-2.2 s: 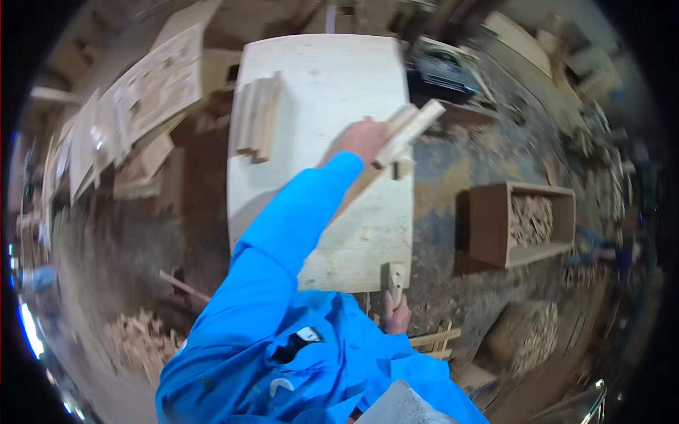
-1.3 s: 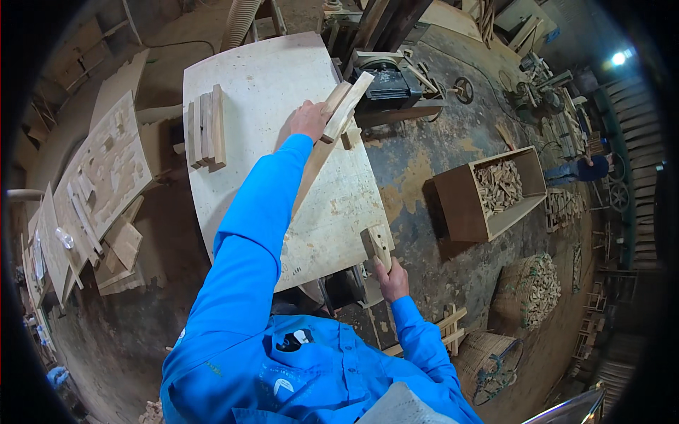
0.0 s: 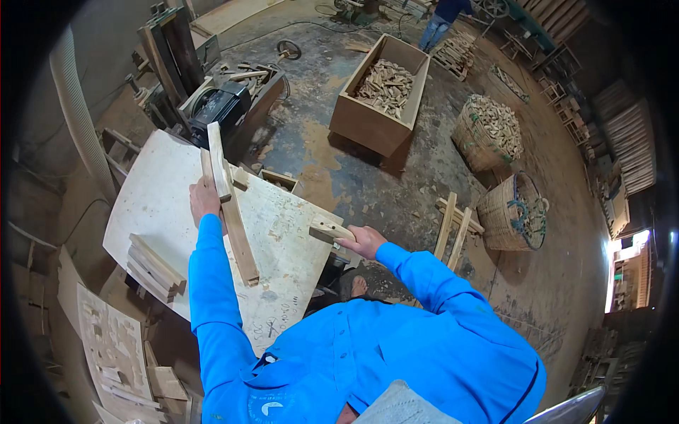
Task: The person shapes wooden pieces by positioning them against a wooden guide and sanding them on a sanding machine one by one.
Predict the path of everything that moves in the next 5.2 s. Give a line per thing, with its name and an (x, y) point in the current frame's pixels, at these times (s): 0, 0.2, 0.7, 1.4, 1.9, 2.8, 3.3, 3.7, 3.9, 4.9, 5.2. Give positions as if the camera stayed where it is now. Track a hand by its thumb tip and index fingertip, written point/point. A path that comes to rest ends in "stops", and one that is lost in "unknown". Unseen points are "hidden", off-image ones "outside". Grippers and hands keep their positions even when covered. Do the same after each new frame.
pale plywood sliding table with wooden guide and handle: (217, 238) (216, 239) (224, 234) (220, 237) (210, 234) (186, 213) (187, 216) (196, 226) (205, 229) (213, 236) (216, 235)
short wooden piece: (206, 170) (203, 170) (215, 173) (212, 166) (205, 162) (182, 147) (182, 149) (193, 155) (185, 160) (203, 175) (207, 173)
left hand: (208, 176)/(206, 177) (208, 181)/(201, 177) (209, 187)/(201, 185) (217, 184)/(209, 183) (208, 172)/(201, 172) (184, 154)/(180, 152) (184, 155)/(180, 153) (196, 162)/(190, 160) (195, 169)/(188, 164) (196, 185)/(190, 185) (203, 185)/(199, 186)
right hand: (338, 241)/(349, 238) (336, 244)/(346, 242) (340, 243)/(350, 240) (345, 245)/(354, 243) (338, 243)/(349, 241) (297, 215)/(311, 215) (300, 216)/(314, 217) (316, 225)/(329, 226) (327, 232)/(340, 231) (339, 244)/(345, 238) (341, 244)/(348, 240)

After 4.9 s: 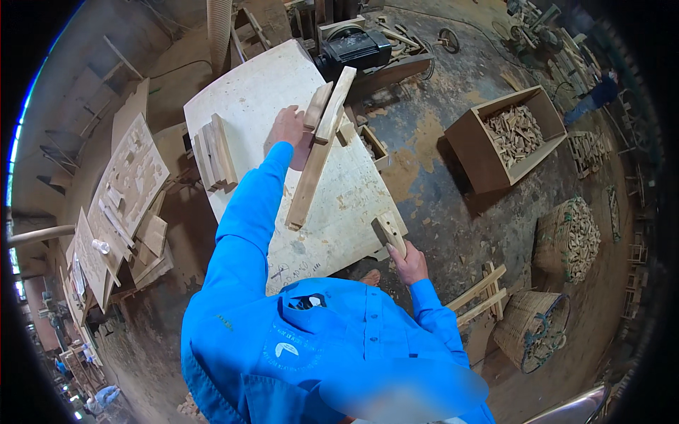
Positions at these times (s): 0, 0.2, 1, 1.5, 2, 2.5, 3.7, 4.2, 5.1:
pale plywood sliding table with wooden guide and handle: (291, 164) (294, 165) (291, 158) (284, 137) (275, 122) (280, 136) (294, 170) (290, 161) (274, 126)
short wooden piece: (316, 106) (321, 106) (322, 92) (316, 75) (311, 66) (315, 76) (327, 99) (325, 91) (314, 66)
left hand: (304, 111)/(298, 107) (310, 115)/(306, 113) (317, 100)/(313, 100) (311, 81)/(307, 82) (307, 68)/(303, 70) (313, 78)/(309, 79) (324, 107)/(319, 107) (324, 98)/(319, 99) (314, 67)/(310, 69)
right hand: (391, 247)/(398, 245) (392, 249)/(400, 248) (384, 243)/(394, 246) (377, 219)/(387, 226) (370, 196)/(381, 206) (378, 212)/(389, 220) (392, 251)/(401, 255) (389, 247)/(398, 250) (376, 199)/(386, 208)

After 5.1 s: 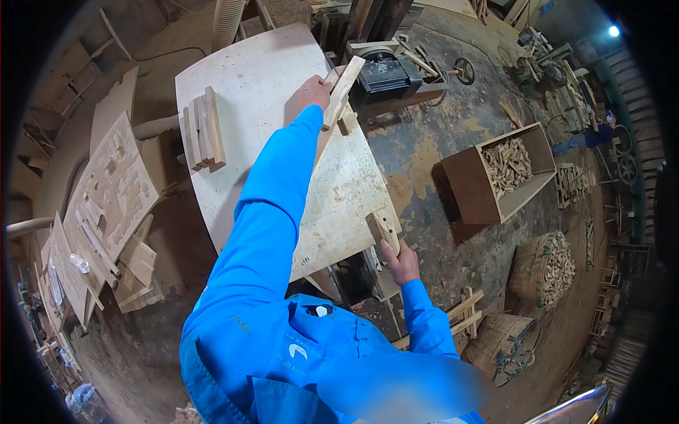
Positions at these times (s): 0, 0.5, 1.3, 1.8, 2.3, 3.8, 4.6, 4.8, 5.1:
pale plywood sliding table with wooden guide and handle: (281, 152) (281, 161) (302, 191) (307, 204) (307, 204) (307, 204) (307, 204) (310, 203) (304, 196)
short wooden piece: (329, 82) (333, 92) (340, 124) (387, 242) (397, 284) (383, 161) stops
left hand: (330, 83)/(323, 85) (335, 94)/(329, 93) (326, 122)/(321, 112) (360, 224)/(362, 214) (378, 258)/(380, 254) (350, 222)/(353, 207) (369, 193)/(362, 165) (367, 193)/(360, 166) (365, 187)/(356, 160)
right hand: (384, 244)/(391, 250) (389, 254)/(396, 260) (384, 279)/(390, 277) (383, 277)/(401, 261) (379, 273)/(383, 262) (380, 155)/(387, 147) (409, 283)/(418, 267) (398, 310)/(403, 300) (392, 304)/(398, 298)

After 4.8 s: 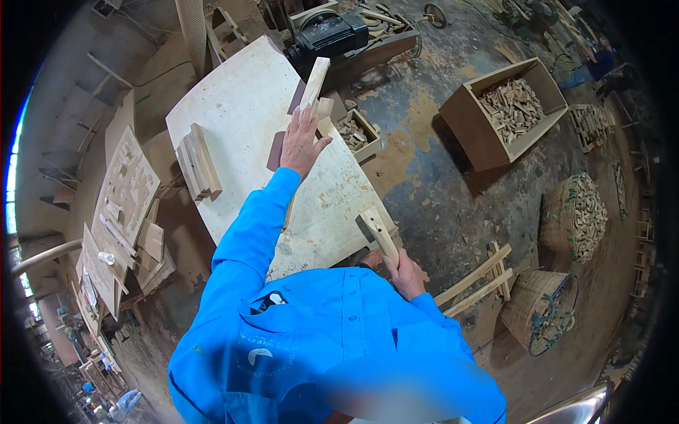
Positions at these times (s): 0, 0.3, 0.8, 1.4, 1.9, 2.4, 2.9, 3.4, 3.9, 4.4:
pale plywood sliding table with wooden guide and handle: (276, 159) (271, 155) (252, 120) (237, 97) (241, 99) (248, 124) (257, 139) (265, 141) (266, 144) (262, 138)
left hand: (330, 139)/(317, 116) (327, 134)/(312, 112) (304, 93)/(291, 76) (290, 66)/(278, 52) (290, 72)/(282, 56) (303, 91)/(292, 75) (327, 97)/(313, 72) (294, 152)/(276, 130) (295, 182)/(281, 163) (361, 262)/(388, 239)
right hand: (387, 258)/(395, 249) (382, 253)/(391, 248) (360, 204)/(371, 204) (339, 159)/(354, 164) (340, 167)/(355, 172) (355, 194)/(370, 199) (369, 216)/(381, 217) (363, 217)/(375, 219) (360, 215)/(371, 218) (367, 218)/(380, 218)

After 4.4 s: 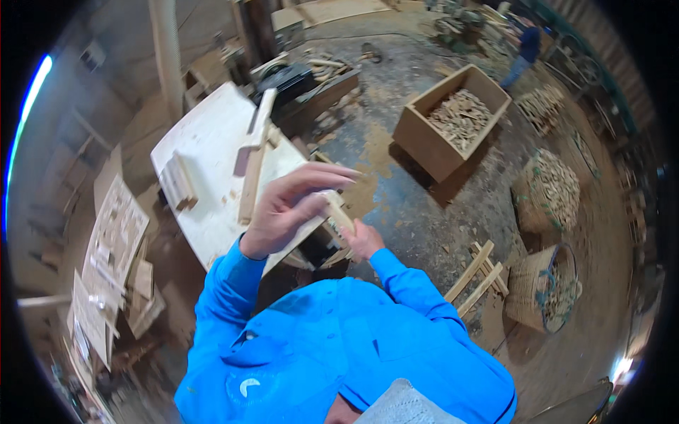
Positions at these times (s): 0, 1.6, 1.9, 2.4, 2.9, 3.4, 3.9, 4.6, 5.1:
pale plywood sliding table with wooden guide and handle: (239, 175) (243, 177) (237, 180) (243, 190) stops
short wooden piece: (186, 176) (186, 176) (186, 176) (186, 176) (186, 176) (188, 169) (219, 173) (242, 131) (254, 131)
left hand: (322, 202)/(342, 185) (356, 406)/(396, 396) (335, 406)/(384, 389) (261, 184)/(250, 169) (230, 195)/(212, 184) (214, 185)/(206, 173) (216, 173)/(221, 159) (254, 139)/(247, 141) (262, 137)/(259, 139)
right hand: (340, 230)/(353, 230) (344, 227)/(357, 230) (338, 231)/(350, 232) (354, 230)/(365, 233) (362, 231)/(370, 235) (360, 233)/(370, 239) stops

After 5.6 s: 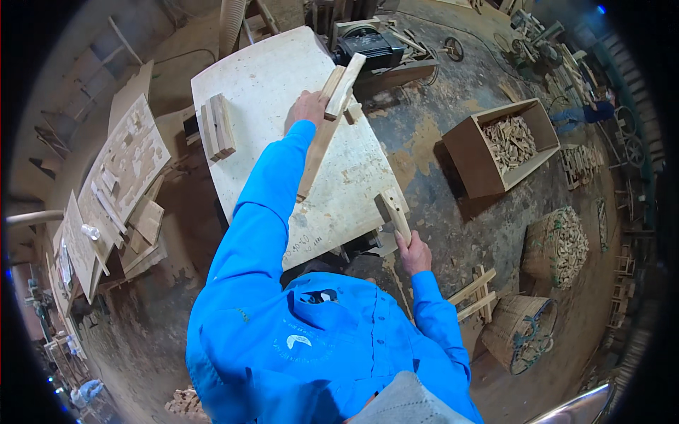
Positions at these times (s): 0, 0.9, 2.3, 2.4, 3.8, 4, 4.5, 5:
pale plywood sliding table with wooden guide and handle: (297, 146) (295, 129) (293, 146) (298, 151) (300, 146) (296, 132) (289, 118) (293, 133)
short wooden piece: (329, 89) (326, 74) (323, 78) (334, 87) (335, 82) (332, 71) (321, 61) (327, 73)
left hand: (326, 97)/(323, 94) (315, 82)/(309, 80) (318, 92)/(315, 79) (324, 97)/(320, 85) (317, 96)/(312, 90) (316, 87)/(313, 82) (315, 72)/(311, 69) (319, 82)/(314, 81)
right hand: (398, 234)/(408, 240) (387, 220)/(397, 227) (397, 231)/(406, 236) (397, 237)/(406, 241) (391, 235)/(402, 240) (389, 223)/(399, 228) (386, 204)/(397, 210) (391, 215)/(401, 221)

